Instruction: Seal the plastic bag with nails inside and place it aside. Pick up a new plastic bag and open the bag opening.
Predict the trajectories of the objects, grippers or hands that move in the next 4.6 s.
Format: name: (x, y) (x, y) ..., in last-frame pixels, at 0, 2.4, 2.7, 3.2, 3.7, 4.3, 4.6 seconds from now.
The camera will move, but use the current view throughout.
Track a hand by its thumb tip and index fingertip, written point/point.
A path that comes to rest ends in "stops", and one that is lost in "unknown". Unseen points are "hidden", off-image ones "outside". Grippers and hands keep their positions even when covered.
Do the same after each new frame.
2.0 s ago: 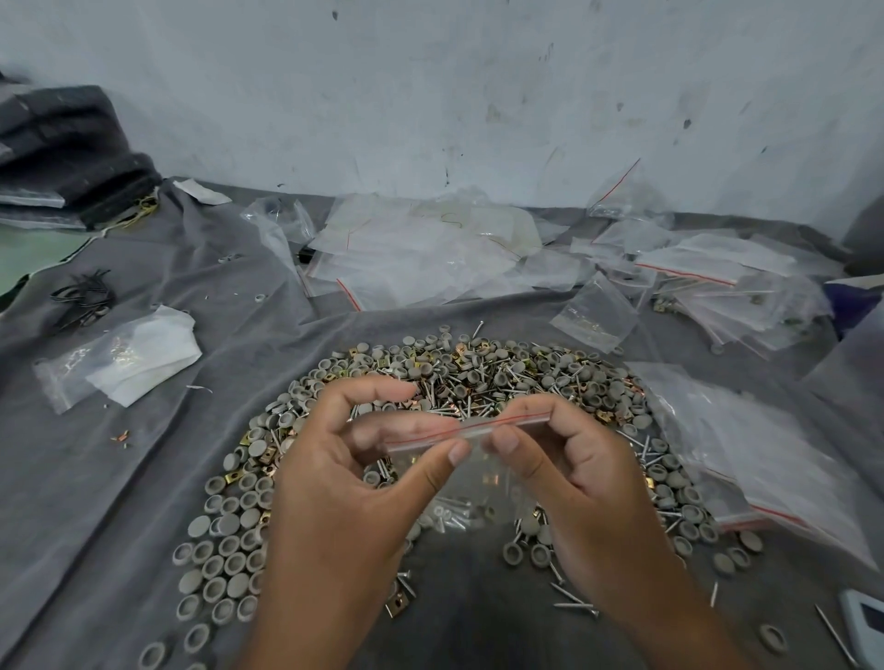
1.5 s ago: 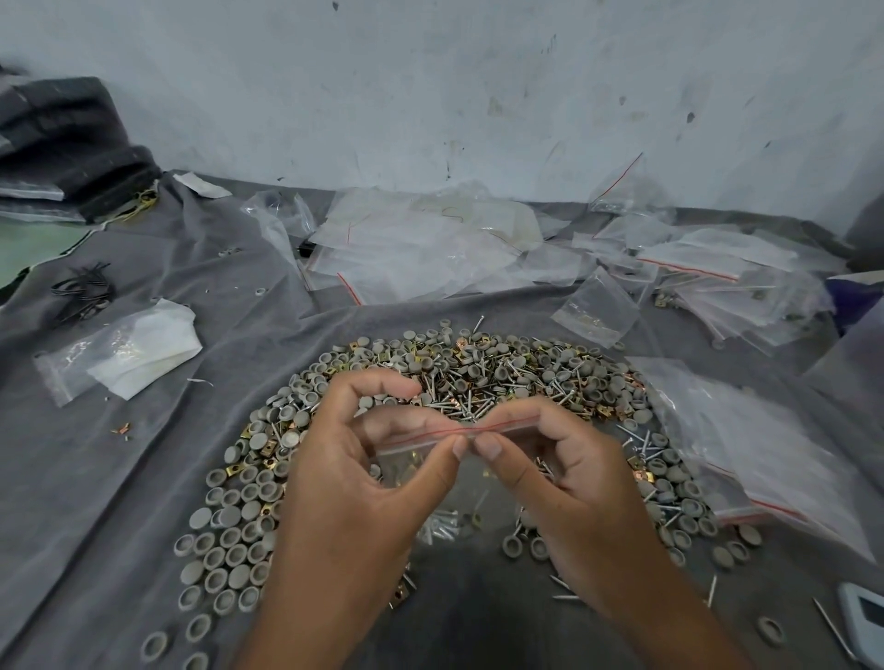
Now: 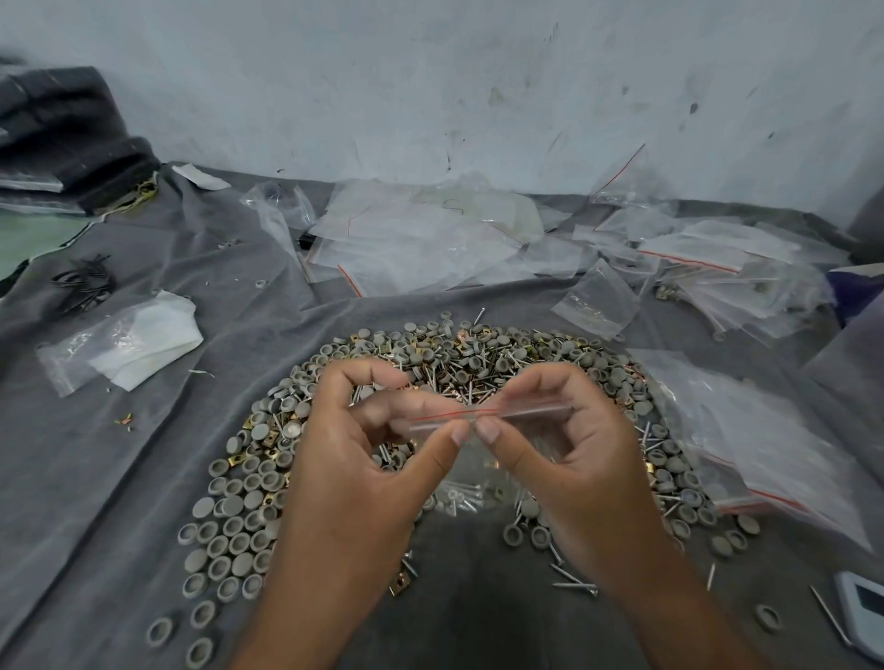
clear zip bag with red strip: hidden hidden (748, 440) (658, 492) (469, 459) (470, 418) (467, 417)
left hand: (473, 430)/(411, 378) (425, 419)/(391, 352) (425, 408)/(392, 353) (572, 506)/(507, 384) (454, 460)/(444, 431) (510, 436)/(469, 453) (490, 450)/(477, 462)
right hand: (481, 424)/(499, 392) (750, 342)/(749, 324) (799, 509)/(781, 484) (641, 397)/(596, 407) (554, 418)/(531, 393) (469, 444)/(508, 416) (459, 460)/(499, 425)

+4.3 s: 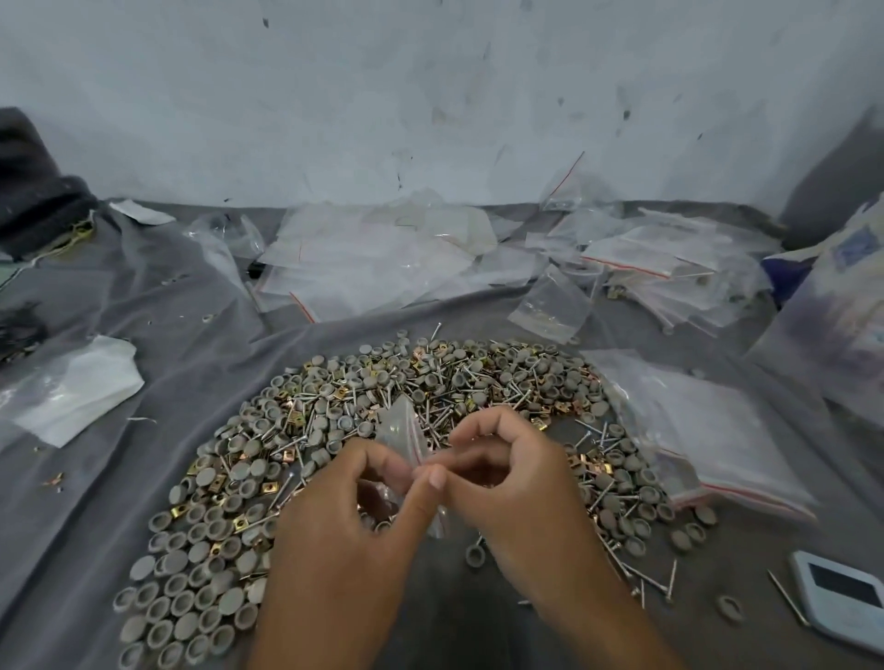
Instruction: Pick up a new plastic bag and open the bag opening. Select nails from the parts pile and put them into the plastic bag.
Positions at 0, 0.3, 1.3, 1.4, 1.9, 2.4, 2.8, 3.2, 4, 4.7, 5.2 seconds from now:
clear zip bag with red strip: (407, 445) (407, 443) (413, 435) (404, 420) (389, 412) (387, 436) (385, 438) (398, 442) (401, 473) (397, 469) (380, 465)
nail with grey cap: hidden hidden hidden hidden hidden hidden (587, 357) (537, 411) (400, 475) hidden hidden
left hand: (444, 461)/(411, 481) (433, 475)/(420, 489) (390, 476)/(418, 483) (414, 472)/(431, 477) (383, 485)/(409, 452) (387, 493)/(407, 477) (389, 488)/(408, 469) (414, 487)/(430, 465) (443, 494)/(422, 470) (433, 494)/(407, 451) (414, 483)/(387, 434)
right hand: (409, 472)/(449, 438) (399, 490)/(439, 448) (428, 455)/(441, 435) (428, 453)/(441, 434) (493, 393)/(491, 379) (569, 394)/(565, 388) (558, 372)/(562, 367) (535, 412)/(522, 400) (414, 474)/(410, 461) (507, 396)/(509, 383) (475, 521)/(470, 518)

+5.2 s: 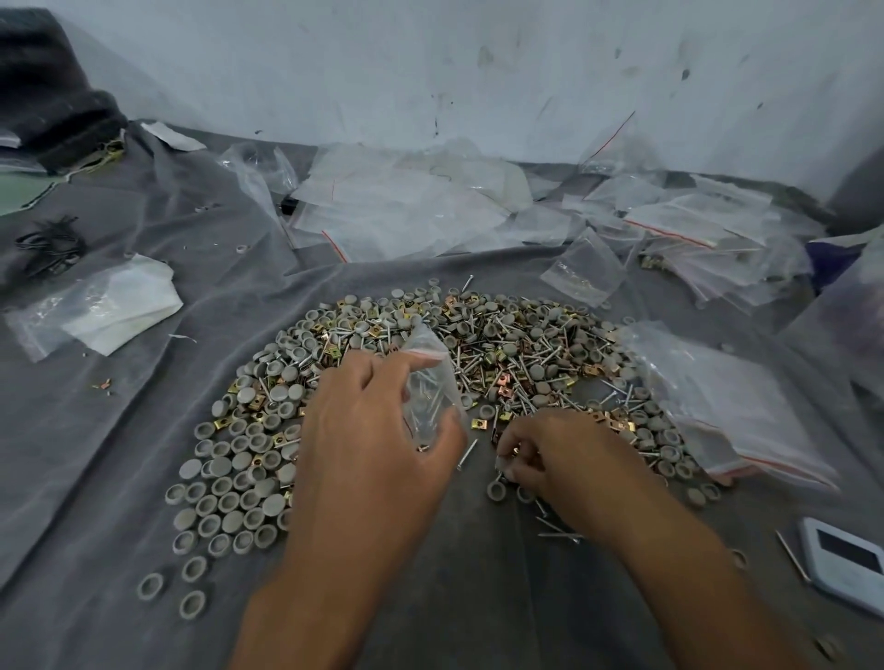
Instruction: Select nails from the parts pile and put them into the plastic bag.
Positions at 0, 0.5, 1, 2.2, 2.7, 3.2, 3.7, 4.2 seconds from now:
clear zip bag with red strip: (430, 390) (443, 400) (445, 403) (443, 402) (443, 404) (446, 403) (442, 403) (438, 403)
steel nail: hidden hidden hidden (509, 469) (484, 470) (452, 405) hidden hidden
left hand: (463, 408)/(437, 362) (475, 422)/(454, 385) (473, 427)/(444, 387) (467, 428)/(444, 392) (472, 427)/(446, 393) (484, 426)/(455, 387) (463, 432)/(435, 391) (465, 426)/(437, 387)
right hand: (502, 458)/(498, 456) (464, 407)/(466, 371) (510, 497)/(517, 457) (514, 415)/(510, 402) (482, 461)/(481, 455) (480, 402)/(469, 399) (514, 387)/(519, 363) (481, 452)/(482, 445)

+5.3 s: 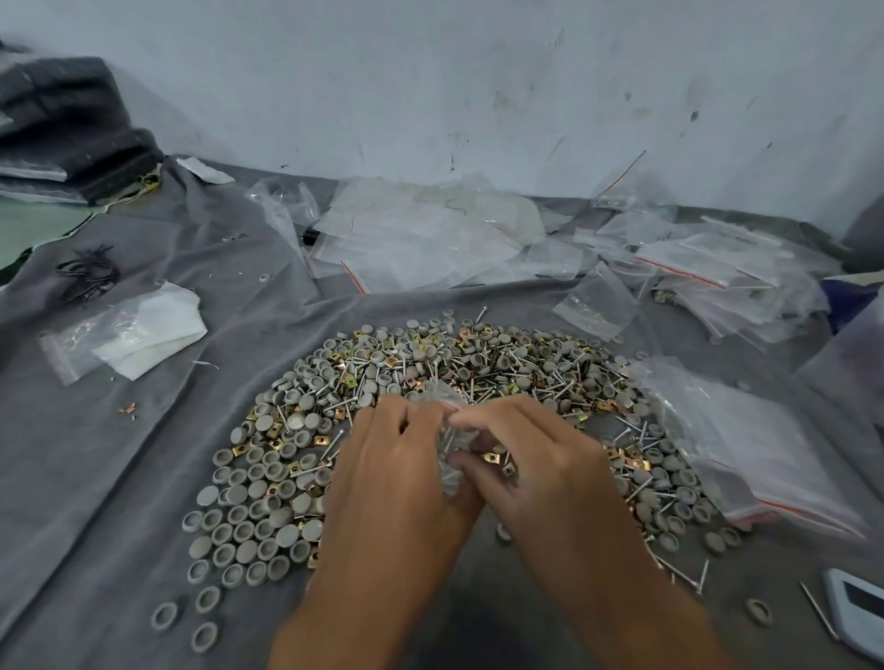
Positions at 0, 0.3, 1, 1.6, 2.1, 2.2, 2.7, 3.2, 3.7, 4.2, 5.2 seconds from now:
clear zip bag with red strip: (450, 439) (417, 428) (410, 429) (439, 441) (441, 437) (438, 437) (435, 439) (436, 439) (436, 438) (437, 438) (447, 441)
left hand: (483, 464)/(458, 422) (449, 449)/(421, 406) (441, 445)/(413, 407) (469, 458)/(445, 424) (468, 460)/(437, 431) (466, 457)/(435, 428) (464, 454)/(435, 425) (468, 457)/(434, 430) (466, 457)/(437, 430) (465, 459)/(436, 429) (469, 464)/(447, 422)
right hand: (455, 459)/(454, 426) (491, 469)/(483, 455) (467, 449)/(467, 449) (460, 439)/(454, 424) (497, 467)/(502, 449) (487, 466)/(499, 446) (516, 461)/(504, 454) (491, 461)/(484, 455) (489, 449)/(486, 436) (484, 452)/(483, 450) (459, 427)/(474, 404)

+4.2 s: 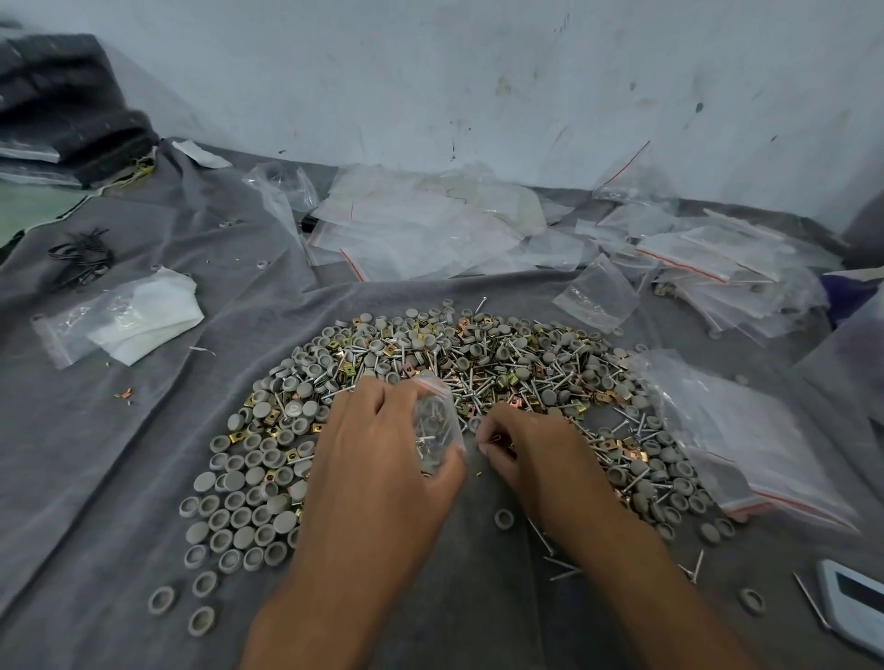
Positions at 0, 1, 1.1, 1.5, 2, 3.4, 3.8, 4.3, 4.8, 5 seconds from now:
clear zip bag with red strip: (437, 426) (446, 429) (442, 431) (442, 427) (444, 429) (452, 424) (446, 416) (458, 415) (454, 413) (448, 411)
small copper square clip: hidden hidden hidden hidden hidden (478, 406) (478, 408) (481, 407) (512, 387) hidden
left hand: (465, 447)/(437, 417) (469, 452)/(447, 410) (468, 452)/(448, 412) (465, 451)/(441, 421) (470, 451)/(439, 424) (493, 433)/(467, 407) (480, 420)/(470, 393) (487, 414)/(475, 415) (488, 426)/(468, 379) (471, 425)/(455, 373)
right hand: (483, 441)/(482, 439) (460, 414)/(475, 391) (457, 415)/(474, 405) (541, 390)/(544, 375) (516, 405)/(522, 393) (487, 404)/(476, 392) (483, 415)/(470, 389) (490, 405)/(515, 398) (497, 391)/(519, 385) (514, 377)/(519, 371)

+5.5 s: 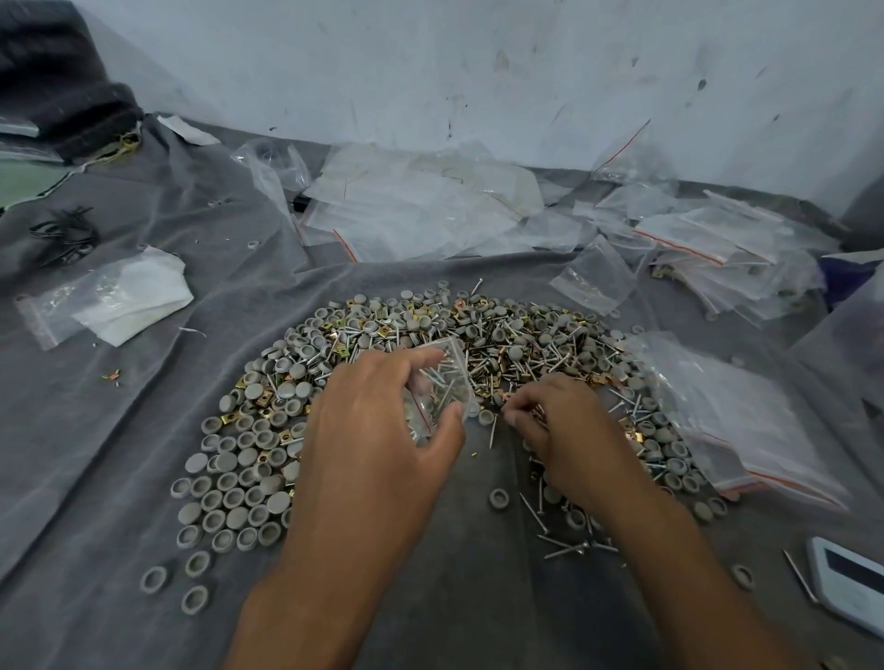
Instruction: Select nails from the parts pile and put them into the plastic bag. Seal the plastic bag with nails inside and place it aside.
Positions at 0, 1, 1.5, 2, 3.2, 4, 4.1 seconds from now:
clear zip bag with red strip: (441, 388) (446, 389) (446, 398) (459, 393) (467, 400) (467, 432) (473, 440)
left hand: (462, 402)/(448, 351) (470, 407)/(458, 349) (477, 418)/(458, 350) (509, 421)/(479, 350) (488, 394)/(437, 322) (495, 388)/(460, 338) (490, 397)/(458, 333)
right hand: (506, 407)/(503, 409) (514, 355)/(513, 329) (471, 379)/(472, 358) (499, 357)/(490, 312) (533, 362)/(516, 365) (500, 385)/(484, 383) (493, 388)/(476, 387)

